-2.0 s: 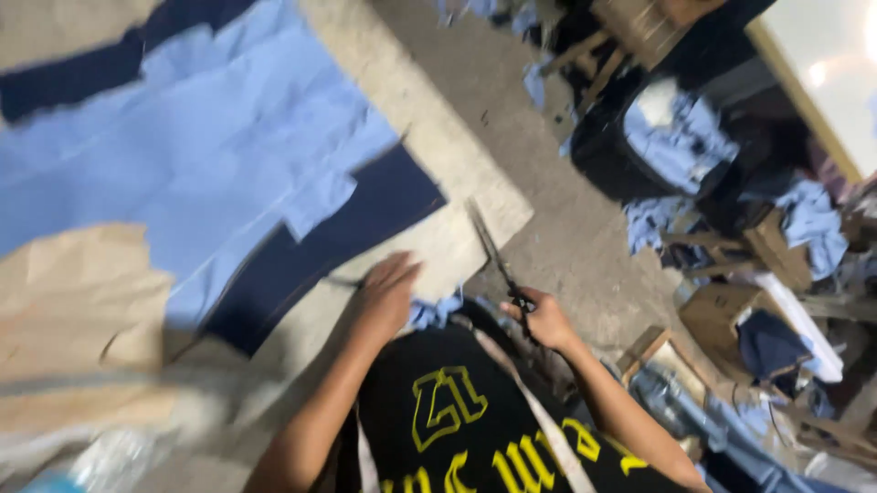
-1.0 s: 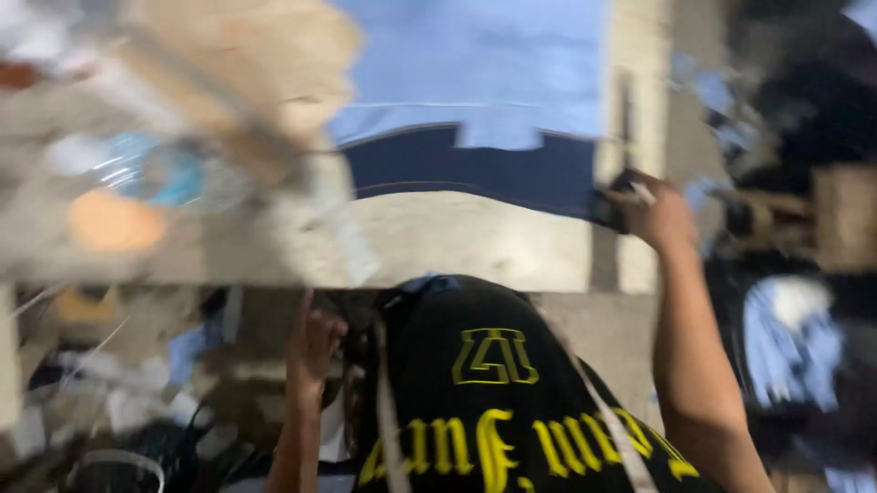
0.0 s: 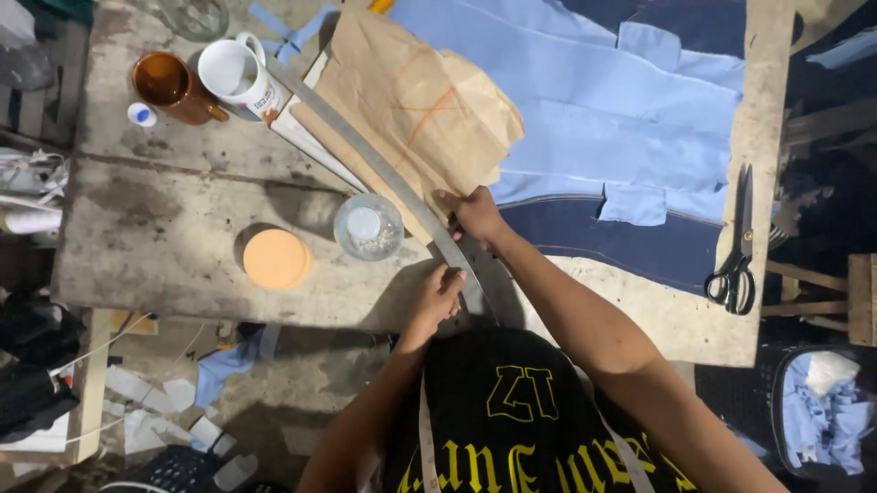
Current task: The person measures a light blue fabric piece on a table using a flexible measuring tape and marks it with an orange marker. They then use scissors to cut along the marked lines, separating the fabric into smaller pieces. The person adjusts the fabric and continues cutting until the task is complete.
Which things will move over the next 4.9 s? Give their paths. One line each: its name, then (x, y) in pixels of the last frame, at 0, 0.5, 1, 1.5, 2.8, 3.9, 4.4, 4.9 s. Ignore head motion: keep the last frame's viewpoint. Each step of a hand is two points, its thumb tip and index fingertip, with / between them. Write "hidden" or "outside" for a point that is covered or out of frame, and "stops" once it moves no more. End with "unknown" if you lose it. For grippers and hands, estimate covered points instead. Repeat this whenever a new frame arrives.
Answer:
black tailor's scissors: (740, 249) (740, 249) (740, 249) (740, 249) (740, 249) (741, 235) (733, 237) (774, 188)
brown paper pattern: (411, 116) (626, 77) (706, 192) (538, 262) (567, 263) (503, 262) stops
curved metal ruler: (377, 162) (453, 156) (223, 82) (262, 96) (262, 96) hidden hidden hidden
left hand: (466, 272)/(450, 264) (474, 260)/(463, 261) (193, 208)/(172, 238) (196, 165)/(195, 144) (428, 157)/(417, 154) (527, 275)/(511, 257) (633, 283)/(624, 268) (694, 316)/(682, 308)
right hand: (439, 189)/(445, 206) (649, 135)/(648, 132) (683, 296)/(683, 303) (607, 337)/(595, 338) (631, 309)/(635, 315) (741, 272)/(762, 252) (753, 281)/(765, 237) (848, 218)/(827, 183)

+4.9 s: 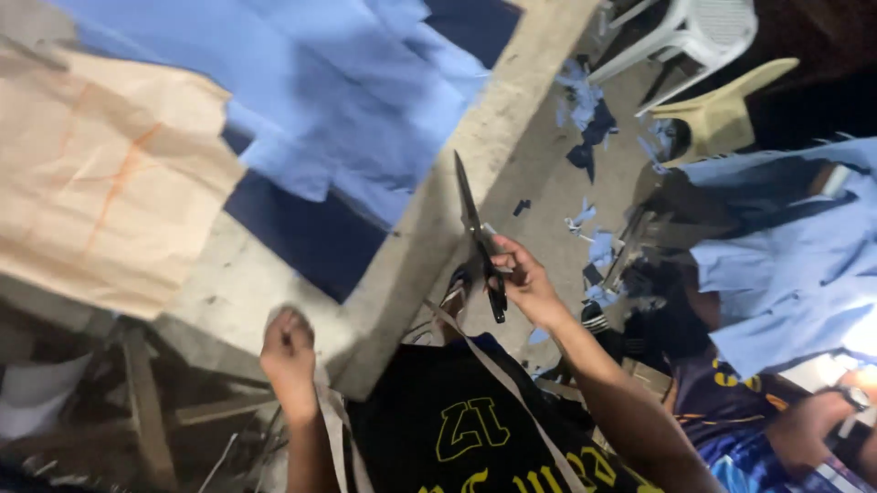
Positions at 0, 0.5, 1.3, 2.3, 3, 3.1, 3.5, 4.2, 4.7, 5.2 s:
black tailor's scissors: (480, 240) (551, 154) outside outside outside outside outside outside outside outside
light blue garment with navy panels: (308, 96) (308, 96) (298, 44) (340, 184) (338, 129) (338, 128) (336, 97) (329, 105) (333, 125) (329, 134)
left hand: (290, 325)/(291, 313) (298, 322)/(295, 317) (397, 184)/(414, 184) (267, 300)/(239, 323) (361, 23)/(343, 18) (360, 10)/(337, 4) outside/(343, 1) outside outside outside
right hand: (490, 285)/(495, 243) (560, 186)/(571, 145) (475, 9)/outside (454, 122)/(432, 107) outside outside outside outside outside outside

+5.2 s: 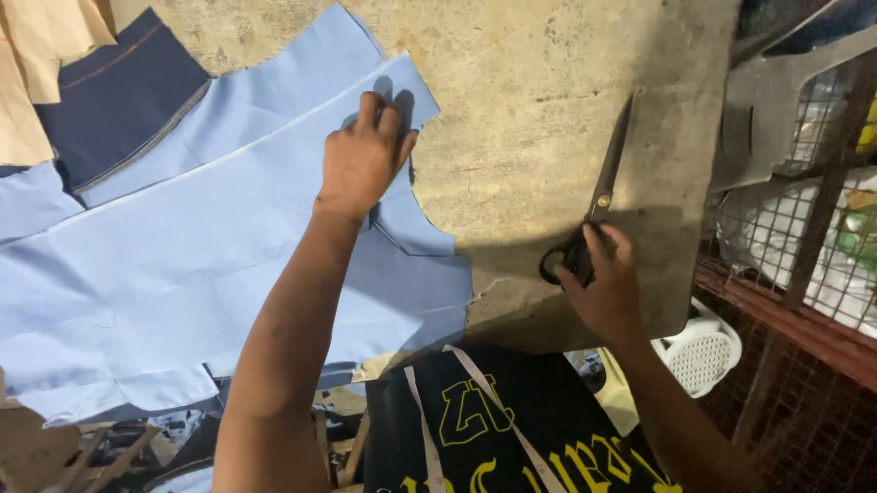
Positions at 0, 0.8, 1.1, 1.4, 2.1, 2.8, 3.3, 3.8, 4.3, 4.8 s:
black tailor's scissors: (602, 203) (529, 229) (486, 203) (474, 184) (477, 176) (463, 155) (519, 182) (548, 278) (489, 340) (475, 328)
left hand: (412, 135)/(389, 122) (402, 125)/(388, 127) (405, 126)/(384, 133) (403, 127)/(384, 131) (401, 127)/(385, 124) (402, 126)/(387, 116) (384, 147)/(376, 134) (338, 144)/(336, 122) (444, 286)/(448, 271) (440, 288)/(451, 274)
right hand: (560, 265)/(586, 224) (544, 279)/(562, 215) (502, 268)/(500, 212) (480, 254)/(481, 193) (479, 243)/(483, 186) (464, 221)/(469, 165) (510, 249)/(524, 196) (542, 343)/(562, 293) (488, 411)/(505, 361) (467, 406)/(494, 362)

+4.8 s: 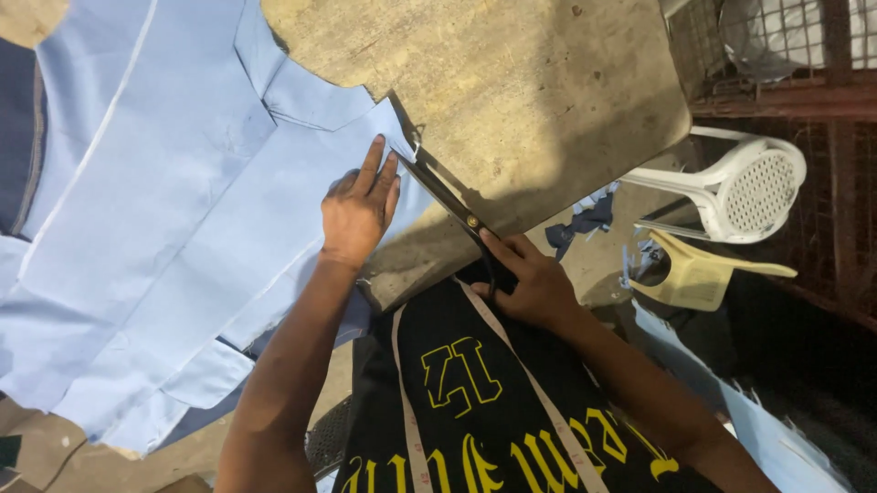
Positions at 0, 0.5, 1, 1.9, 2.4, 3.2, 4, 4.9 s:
black tailor's scissors: (466, 222) (489, 235) (465, 215) (445, 187) (449, 186) (450, 187) (531, 92) (526, 104)
light blue garment with navy panels: (192, 212) (192, 212) (192, 212) (192, 212) (192, 212) (192, 212) (207, 236) (232, 214)
left hand: (391, 177)/(394, 157) (398, 178)/(401, 159) (400, 180)/(399, 161) (398, 181)/(397, 162) (397, 180)/(397, 162) (397, 179)/(397, 161) (209, 369)/(191, 355) (169, 372)/(179, 363)
right hand: (475, 288)/(482, 232) (509, 285)/(503, 239) (471, 271)/(477, 223) (446, 253)/(455, 197) (456, 251)/(463, 203) (448, 246)/(457, 194) (494, 151)/(496, 113) (342, 251)/(331, 227)

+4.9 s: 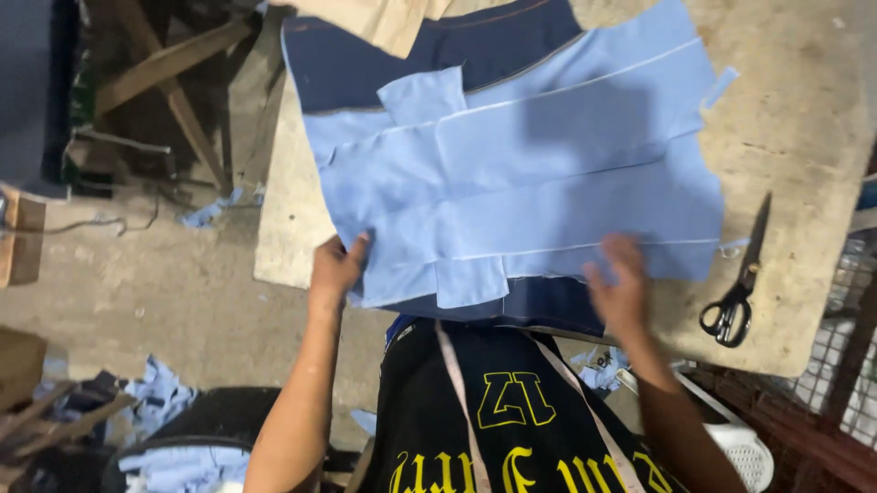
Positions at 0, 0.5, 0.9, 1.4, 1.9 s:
brown paper pattern: (363, 19) (363, 19) outside outside (496, 144)
light blue garment with navy panels: (507, 178) (522, 171) (503, 174) (499, 168) (567, 150)
left hand: (364, 235)/(361, 235) (398, 245)/(395, 248) (330, 20)/outside outside (493, 312)/(499, 280)
right hand: (587, 263)/(601, 243) (522, 304)/(526, 270) (583, 318)/(592, 299) (585, 319)/(605, 313) (611, 294)/(608, 297)

